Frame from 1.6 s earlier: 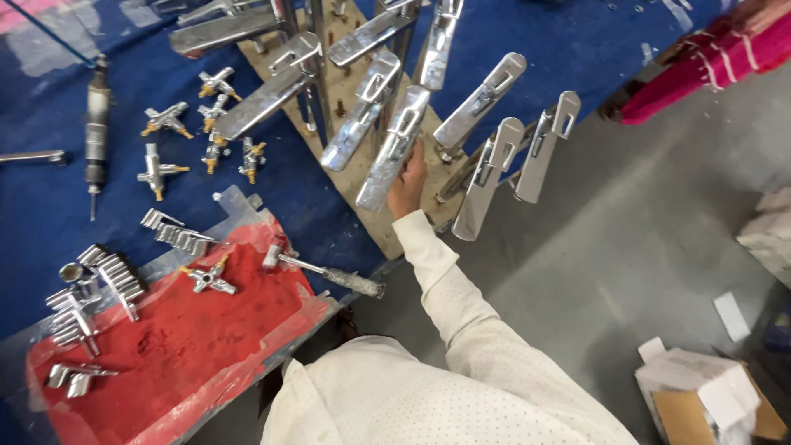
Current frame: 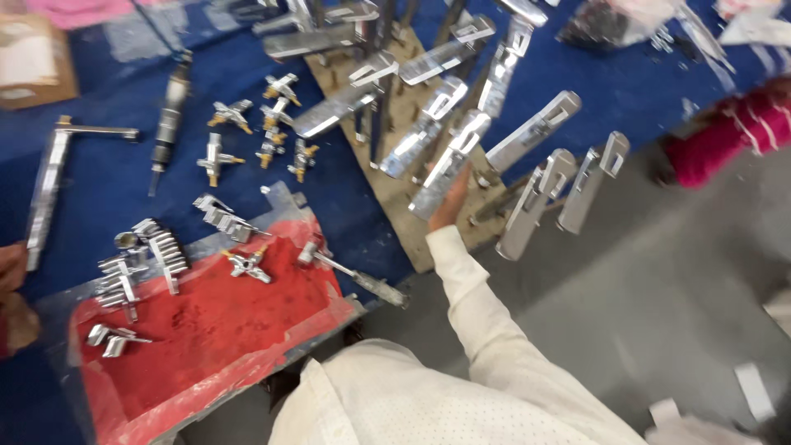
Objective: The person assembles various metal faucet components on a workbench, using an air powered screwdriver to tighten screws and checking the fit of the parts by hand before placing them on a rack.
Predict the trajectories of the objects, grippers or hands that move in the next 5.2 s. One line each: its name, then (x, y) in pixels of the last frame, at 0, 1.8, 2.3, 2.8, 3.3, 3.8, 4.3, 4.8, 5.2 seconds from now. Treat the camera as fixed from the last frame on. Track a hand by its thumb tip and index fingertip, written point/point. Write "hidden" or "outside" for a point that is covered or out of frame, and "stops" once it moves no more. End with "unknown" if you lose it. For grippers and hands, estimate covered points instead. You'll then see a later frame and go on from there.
tall chrome faucet body: (49, 185) (49, 185) (49, 185) (49, 185) (49, 185) (49, 185) outside outside outside
right hand: (441, 169)/(455, 155) (437, 179)/(455, 164) (438, 179)/(454, 165) (443, 179)/(459, 171) (417, 210)/(435, 197) (120, 185)/(98, 170) (99, 140)/(92, 119) (97, 374)/(98, 327) (258, 309)/(253, 306)

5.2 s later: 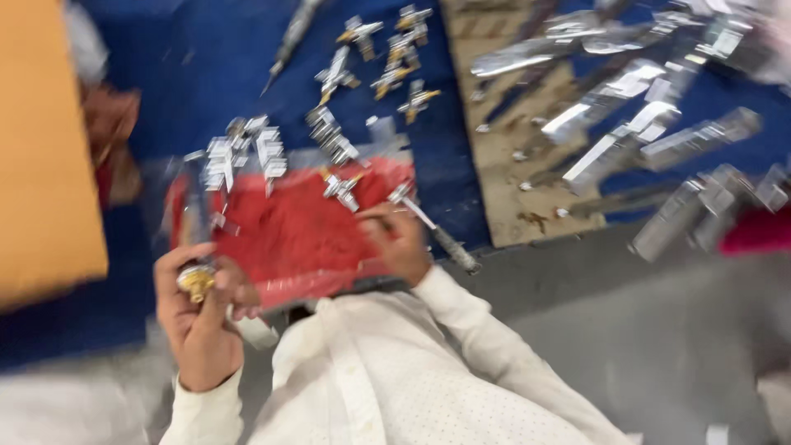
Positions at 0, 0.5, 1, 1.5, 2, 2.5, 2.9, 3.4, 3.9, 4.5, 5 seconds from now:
tall chrome faucet body: (195, 241) (271, 264) (252, 226) (238, 242) (261, 269) (276, 244) (280, 247) (287, 244) (283, 235) (309, 224) (298, 256)
chrome faucet lever handle: (334, 140) (334, 140) (334, 140) (318, 143) (351, 199) (276, 251) (251, 249) (270, 243) (279, 241) (271, 215) (265, 212)
left hand: (228, 280)/(205, 258) (254, 282)/(276, 263) (218, 239)/(249, 223) (198, 257)/(238, 228) (239, 232)/(266, 209) (219, 213)/(289, 194) (234, 213)/(295, 194) (261, 224)/(298, 196) (281, 220)/(291, 186) (298, 209)/(302, 175) (277, 197)/(277, 173)
right hand: (363, 225)/(359, 219) (332, 200)/(326, 177) (338, 190)/(342, 177) (332, 154)/(335, 147) (355, 210)/(351, 195) (310, 251)/(318, 214) (281, 253)/(265, 223) (294, 250)/(280, 213) (304, 242)/(317, 249) (378, 194)/(307, 178) (231, 163)/(253, 209)

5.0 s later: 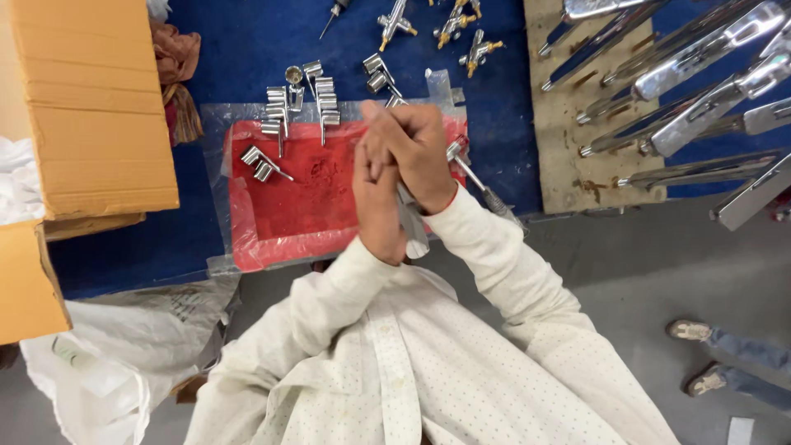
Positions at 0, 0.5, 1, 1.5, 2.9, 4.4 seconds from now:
tall chrome faucet body: (405, 216) (404, 195) (355, 214) (307, 174) (364, 183) (378, 218)
chrome faucet lever handle: (416, 160) (400, 163) (390, 258) (360, 253) (389, 227) (316, 230)
small metal-handled mallet: (482, 188) (482, 188) (482, 188) (455, 192) (487, 190) (487, 190)
left hand: (398, 156)/(395, 133) (403, 163)/(385, 126) (343, 220)/(371, 202) (344, 215)/(344, 171) (369, 201)/(400, 189) (343, 253)/(339, 215)
right hand: (375, 115)/(384, 162) (481, 153)/(466, 157) (402, 258)/(409, 260) (457, 206)/(469, 194) (422, 212)/(419, 218) (387, 208)/(383, 207)

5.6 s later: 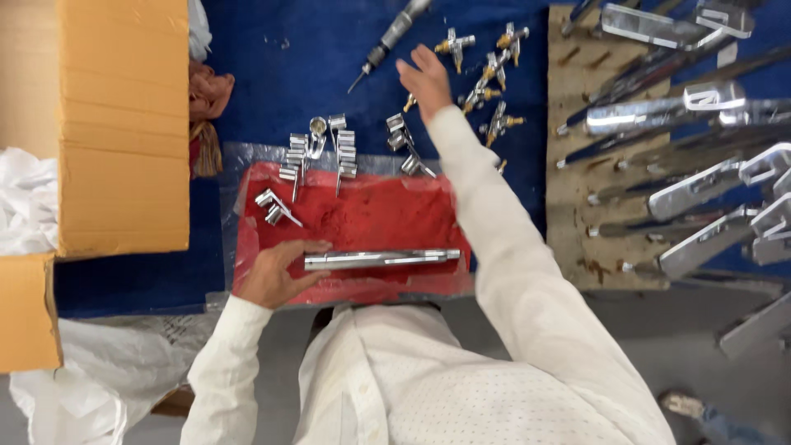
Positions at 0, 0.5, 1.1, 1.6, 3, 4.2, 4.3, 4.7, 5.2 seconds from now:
tall chrome faucet body: (381, 260) (359, 252) (343, 258) (333, 264) (367, 263) (386, 280) (388, 274) (330, 304) (322, 174)
chrome faucet lever handle: (314, 262) (316, 254) (318, 260) (320, 265) (325, 267) (335, 276) (325, 269) (340, 282) (424, 285)
air powered screwdriver: (395, 32) (408, 82) (428, 272) (417, 272) (426, 166) (407, 71) stops
left hand: (325, 274)/(323, 245) (324, 269)/(324, 238) (329, 275)/(328, 244) (334, 280)/(331, 249) (335, 281)/(329, 250) (340, 288)/(346, 262) (334, 283)/(338, 258) (325, 349)/(358, 310) (369, 301)/(383, 256)
right hand: (404, 62)/(419, 46) (409, 63)/(407, 73) (410, 259)/(408, 271) (378, 253)/(379, 274) (435, 140)/(428, 154) (378, 285)/(380, 270) (355, 291)/(358, 259) (373, 289)/(352, 263) (403, 307)/(426, 271)

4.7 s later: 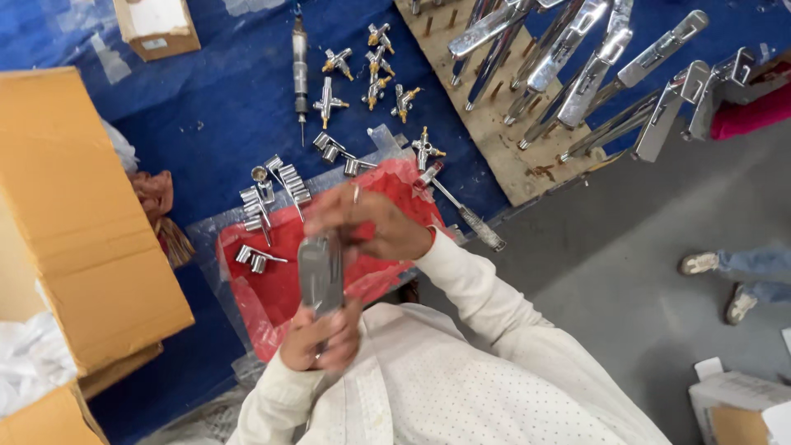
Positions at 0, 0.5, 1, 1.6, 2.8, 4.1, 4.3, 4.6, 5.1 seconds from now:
tall chrome faucet body: (321, 278) (256, 184) (279, 170) (359, 212) (341, 212) (374, 236) (371, 255) (306, 208) (306, 222)
chrome faucet lever handle: (319, 257) (385, 224) (390, 237) (306, 204) (310, 186) (384, 218) (385, 279) (383, 250) (397, 252)
small metal-handled mallet: (461, 208) (461, 208) (461, 208) (461, 208) (440, 208) (452, 205) stops
left hand: (339, 317)/(349, 277) (354, 265)/(341, 219) (346, 269)/(349, 219) (328, 264)/(323, 231) (319, 231)/(291, 179) (377, 275)/(370, 252) (386, 306)/(384, 273) (338, 278)/(338, 234) (343, 278)/(354, 240)
right hand: (348, 249)/(315, 230) (379, 249)/(380, 213) (396, 234)/(388, 226) (367, 239)/(368, 225) (435, 225)/(441, 227) (352, 221)/(343, 207) (362, 222)/(353, 193) (395, 267)/(386, 225) (393, 260)/(402, 229)

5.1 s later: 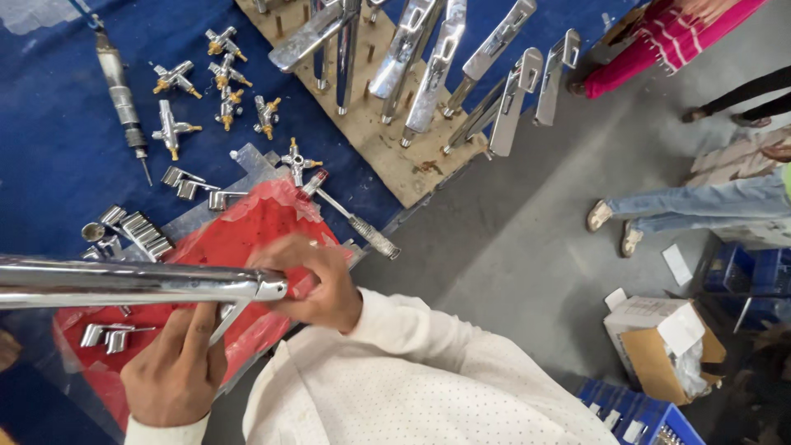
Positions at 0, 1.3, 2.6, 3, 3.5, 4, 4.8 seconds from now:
tall chrome faucet body: (136, 283) (104, 217) (218, 241) (224, 248) (216, 250) (233, 263) (208, 277)
chrome faucet lever handle: (271, 288) (268, 269) (125, 245) (117, 234) (178, 224) (239, 241) (211, 265)
left hand: (213, 330)/(213, 286) (219, 314)/(203, 261) (165, 333)/(184, 272) (135, 311)/(136, 252) (208, 276)/(187, 234) (239, 295)/(228, 270) (232, 279)/(225, 251)
right hand: (265, 300)/(268, 264) (259, 288)/(269, 247) (256, 260)/(269, 235) (268, 271)/(277, 252) (249, 241)/(225, 208) (259, 254)/(225, 233) (217, 290)/(188, 237)

